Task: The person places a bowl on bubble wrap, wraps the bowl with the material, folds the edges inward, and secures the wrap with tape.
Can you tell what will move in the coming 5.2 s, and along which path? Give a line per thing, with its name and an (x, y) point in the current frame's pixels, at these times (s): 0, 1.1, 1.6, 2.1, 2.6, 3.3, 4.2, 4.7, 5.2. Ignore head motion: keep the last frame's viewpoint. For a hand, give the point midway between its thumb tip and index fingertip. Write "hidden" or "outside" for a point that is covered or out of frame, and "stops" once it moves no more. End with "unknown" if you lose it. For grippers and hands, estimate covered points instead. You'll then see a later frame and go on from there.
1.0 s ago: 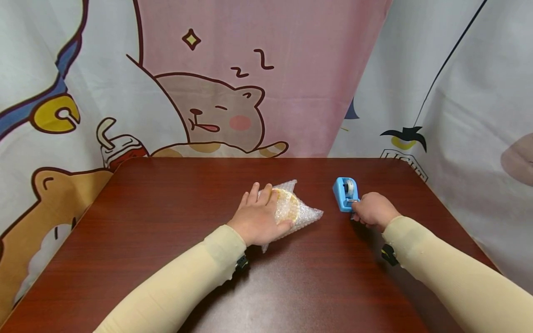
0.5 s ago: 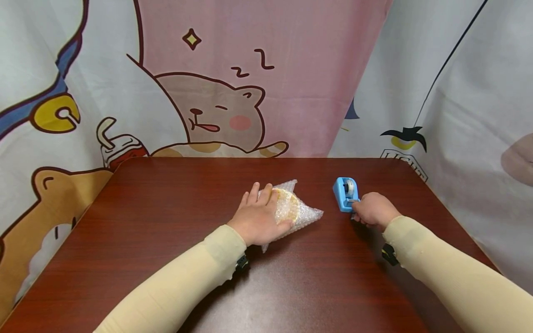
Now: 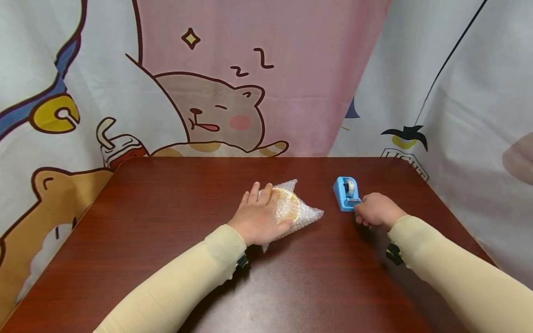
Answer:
strip of clear tape: (356, 208) (347, 209) (339, 207) (329, 202) (319, 198) (306, 196) (293, 201) stops
right hand: (364, 217) (350, 208) (344, 206) (334, 201) (323, 199) (311, 196) (299, 196) (299, 199) (300, 201)

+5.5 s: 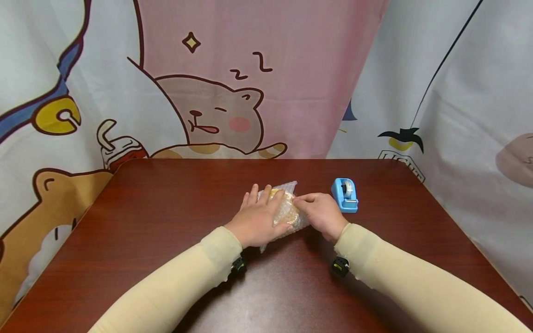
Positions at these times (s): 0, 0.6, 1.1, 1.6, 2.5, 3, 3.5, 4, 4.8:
left hand: (292, 207) (295, 213) (297, 219) stops
right hand: (300, 202) (301, 204) (302, 204) (301, 205) (299, 207) (300, 203) (301, 197) (300, 193) (300, 192)

